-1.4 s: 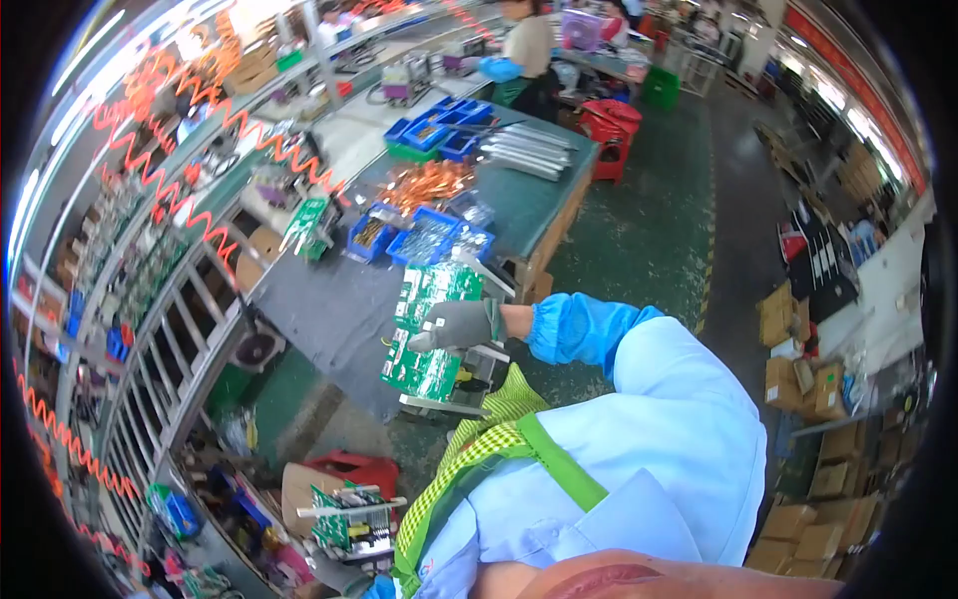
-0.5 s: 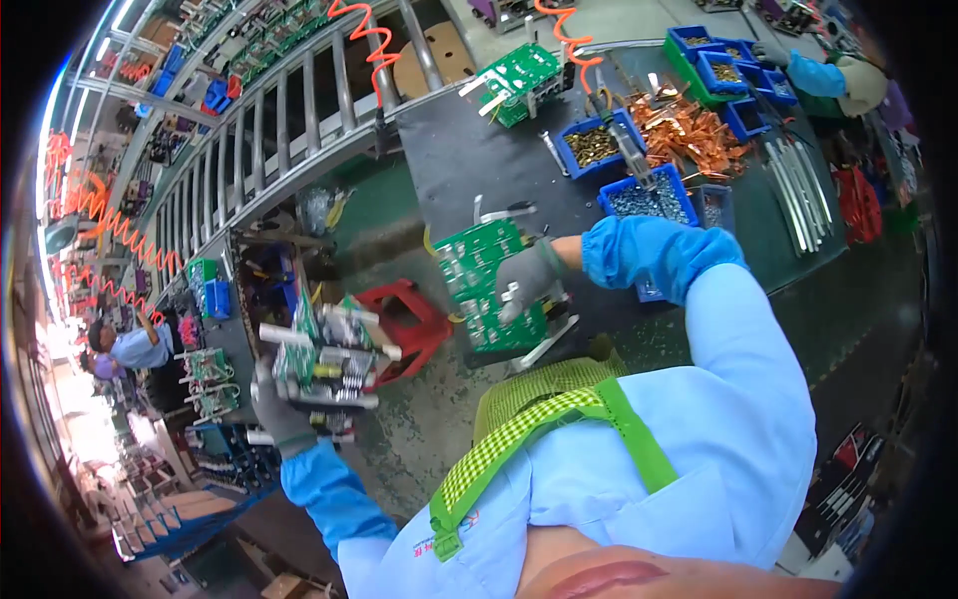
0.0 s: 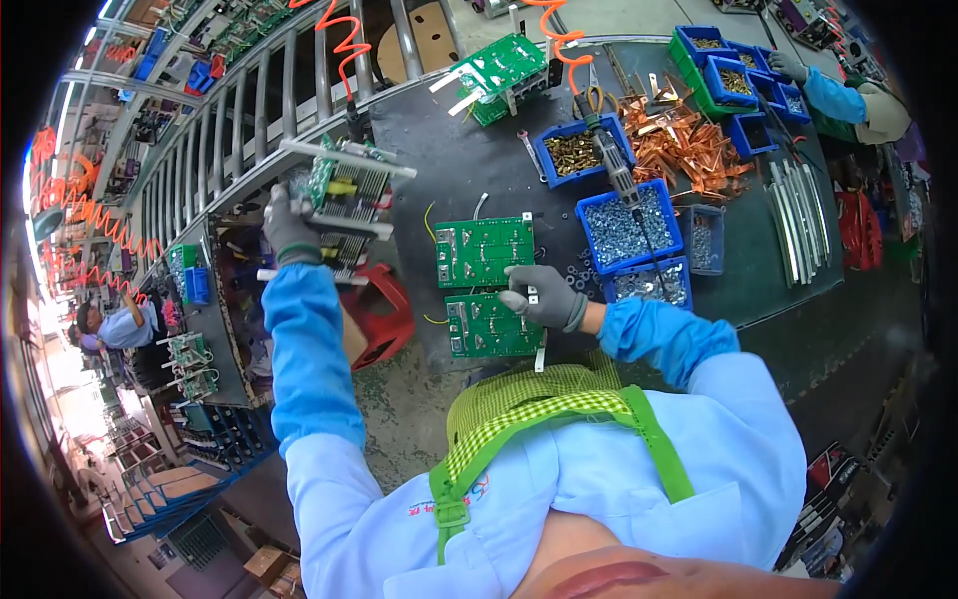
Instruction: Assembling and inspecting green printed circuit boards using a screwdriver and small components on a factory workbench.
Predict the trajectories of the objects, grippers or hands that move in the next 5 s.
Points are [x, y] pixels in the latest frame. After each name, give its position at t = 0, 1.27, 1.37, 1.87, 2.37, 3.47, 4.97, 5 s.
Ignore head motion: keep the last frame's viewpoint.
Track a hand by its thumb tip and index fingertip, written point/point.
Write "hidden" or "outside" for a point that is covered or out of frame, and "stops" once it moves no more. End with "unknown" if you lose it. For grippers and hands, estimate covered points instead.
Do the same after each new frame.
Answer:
green circuit board assembly: [352, 180] [447, 142] [428, 147] [443, 146] stops
green circuit board assembly: [335, 243] [441, 206] [428, 214] [453, 209] stops
green circuit board assembly: [484, 252] [438, 282] [438, 282] [438, 282] [438, 282] [453, 290] [475, 274] [475, 274]
green circuit board assembly: [493, 323] [539, 364] [539, 368] [527, 363] [510, 363] [507, 361] [487, 341] [487, 341]
left hand: [276, 185]/[286, 189] [493, 134]/[469, 136] [497, 133]/[458, 135] [419, 162]/[413, 160] [400, 200]/[389, 195] [456, 263]/[463, 254] [391, 209]/[400, 210] [390, 201]/[399, 201]
right hand: [503, 302]/[515, 298] [517, 327]/[514, 318] [519, 329]/[515, 318] [527, 319]/[524, 306] [536, 299]/[537, 294] [553, 303]/[555, 302] [596, 379]/[593, 379] [592, 385]/[590, 385]

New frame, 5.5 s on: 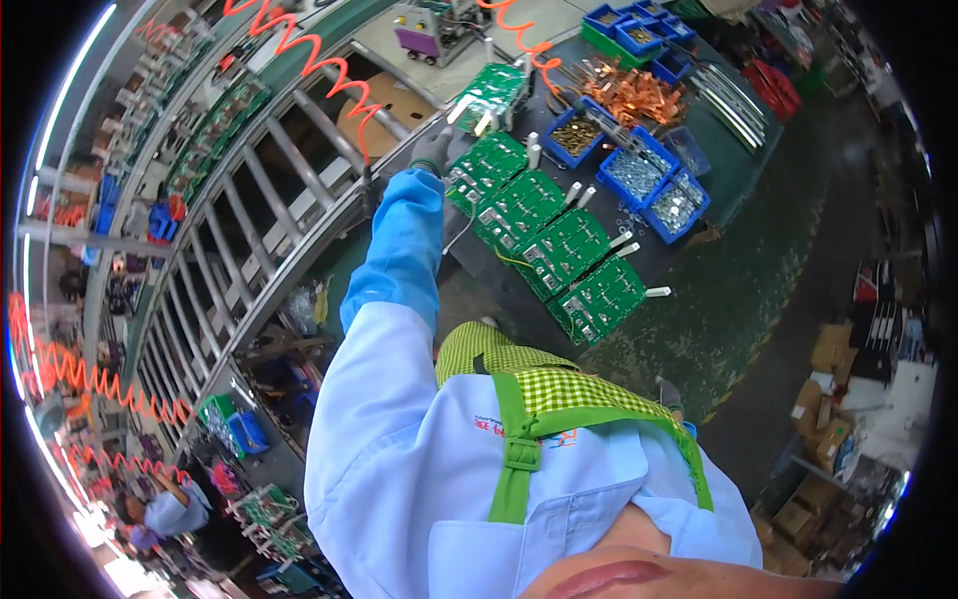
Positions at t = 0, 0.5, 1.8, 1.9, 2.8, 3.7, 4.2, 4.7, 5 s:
flat copper strip: hidden hidden hidden hidden hidden hidden hidden [657, 58] [681, 107]
bunch of copper strips: hidden hidden hidden hidden hidden hidden [622, 104] [643, 71] [647, 125]
left hand: [445, 132]/[444, 141] [469, 113]/[461, 124] [618, 81]/[621, 67] [615, 83]/[619, 74] [612, 107]/[620, 104] [609, 104]/[609, 100] [614, 102]/[613, 103] [638, 75]/[636, 72] [657, 124]/[659, 124]
right hand: [650, 381]/[645, 384] [616, 417]/[610, 420] [590, 401]/[592, 397] [581, 409]/[583, 406] [554, 396]/[551, 399] [544, 395]/[541, 399] [544, 389]/[542, 391] [632, 450]/[637, 452] [700, 232]/[718, 229]

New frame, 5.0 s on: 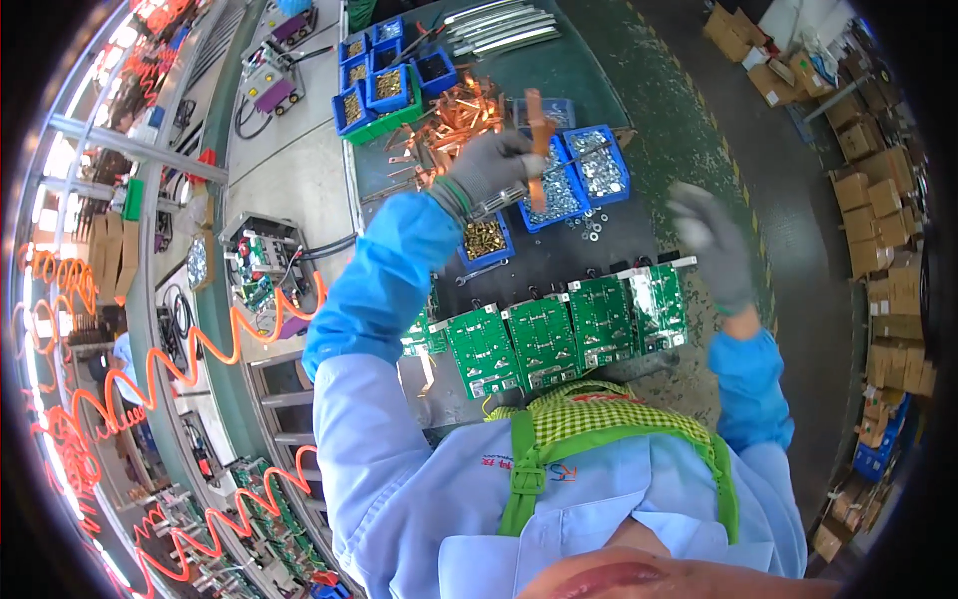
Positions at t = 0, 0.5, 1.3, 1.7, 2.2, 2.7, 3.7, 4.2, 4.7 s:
flat copper strip: [534, 120] [745, 216] [671, 305] [672, 308] [679, 316] [685, 322] [668, 311] [639, 339] [572, 404]
bunch of copper strips: [536, 177] [605, 292] [636, 320] stops
handful of brass bolts: hidden hidden hidden hidden hidden hidden [426, 221] [417, 271] [445, 383]
left hand: [543, 167]/[538, 157] [607, 294]/[600, 283] [606, 291]/[600, 277] [488, 241]/[479, 225] [498, 240]/[484, 206] [492, 233]/[484, 215] [421, 216]/[419, 208] [391, 260]/[405, 243] [434, 389]/[435, 371]
right hand: [695, 231]/[693, 195] [742, 237]/[716, 234] [671, 318]/[675, 311] [674, 322]/[677, 316] [679, 330]/[685, 327] [684, 337]/[687, 332] [670, 329]/[674, 321] [656, 346]/[649, 353] [573, 404]/[561, 394]

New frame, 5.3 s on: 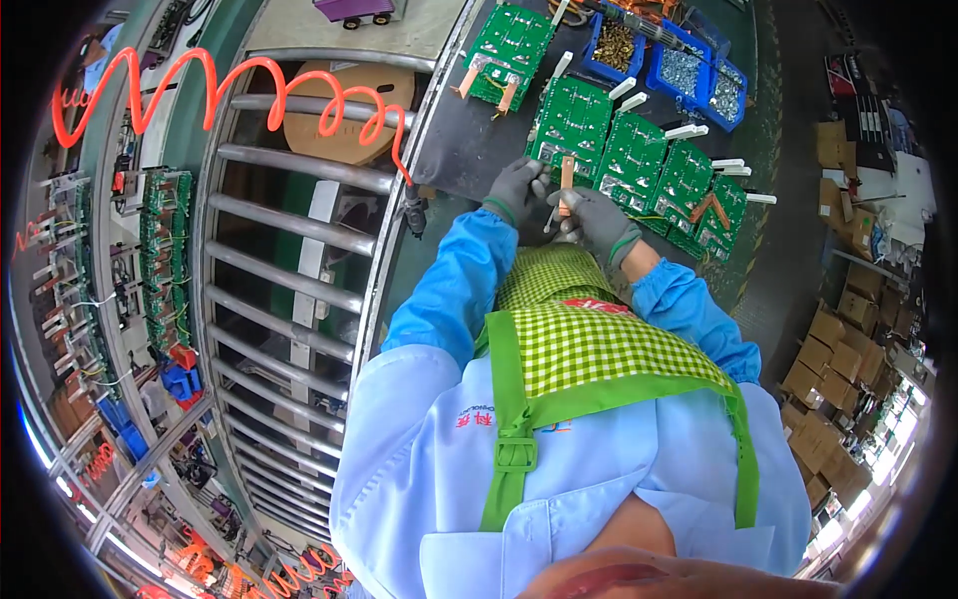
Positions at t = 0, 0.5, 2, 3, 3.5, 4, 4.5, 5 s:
flat copper strip: [566, 186] [553, 184] [504, 203] [511, 201] [529, 196] [531, 179] [544, 173] [545, 173]
left hand: [536, 164]/[541, 165] [534, 167]/[543, 160] [507, 182]/[511, 178] [512, 177]/[517, 178] [530, 173]/[535, 176] [533, 169]/[537, 171] [543, 163]/[547, 163] [545, 163]/[550, 164]
right hand: [566, 194]/[553, 203] [553, 184]/[543, 198] [714, 105]/[714, 94] [676, 82]/[670, 80] [681, 79]/[678, 80] [642, 88]/[628, 73] [544, 149]/[537, 139] [552, 155]/[548, 148]

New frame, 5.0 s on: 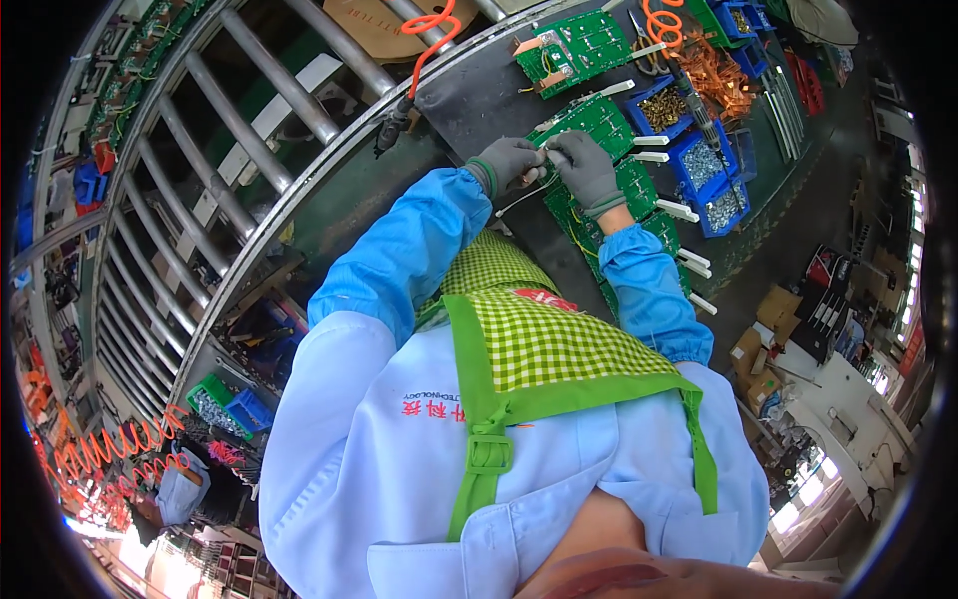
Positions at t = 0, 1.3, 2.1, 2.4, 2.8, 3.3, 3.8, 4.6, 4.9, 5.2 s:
bunch of copper strips: hidden hidden [650, 276] [647, 275] [647, 246] [647, 247] [642, 273] [652, 254] stops
left hand: [541, 157]/[544, 161] [541, 158]/[544, 159] [483, 197]/[495, 200] [517, 203]/[523, 211] [526, 204]/[532, 210] [529, 211]/[535, 219] [529, 213]/[536, 214] [547, 177]/[551, 179] [552, 177]/[558, 182] [553, 181]/[560, 183]
right hand: [553, 153]/[554, 146] [552, 161]/[558, 147] [657, 294]/[668, 288] [655, 290]/[662, 285] [649, 261]/[654, 265] [647, 260]/[647, 267] [660, 267]/[659, 254] [635, 269]/[641, 269] stops

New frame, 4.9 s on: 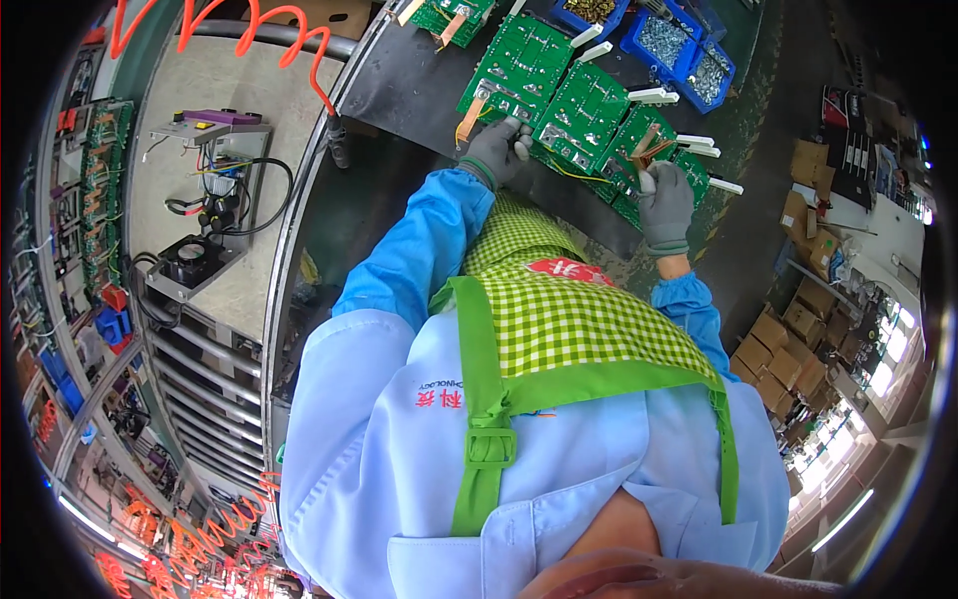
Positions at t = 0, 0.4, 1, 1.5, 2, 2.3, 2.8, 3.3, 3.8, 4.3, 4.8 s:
flat copper strip: hidden [629, 168] [530, 132] [522, 120] [517, 126] [500, 138] [498, 137] [498, 138] [498, 138] [504, 132] [510, 143]
left hand: [512, 118]/[521, 120] [514, 122]/[522, 120] [509, 119]/[522, 121] [521, 118]/[531, 123] [520, 120]/[519, 136] [499, 129]/[502, 135] [496, 130]/[500, 139] [497, 133]/[502, 138] [498, 131]/[501, 136] [505, 127]/[507, 133] [513, 123]/[518, 127]
right hand: [642, 173]/[650, 171] [636, 174]/[643, 169] [552, 163]/[549, 152] [524, 167]/[520, 164] [623, 107]/[623, 77] [718, 89]/[720, 81] [696, 79]/[699, 77] [659, 59]/[653, 46] [655, 47]/[654, 41] [641, 64]/[630, 50] [523, 111]/[518, 102]

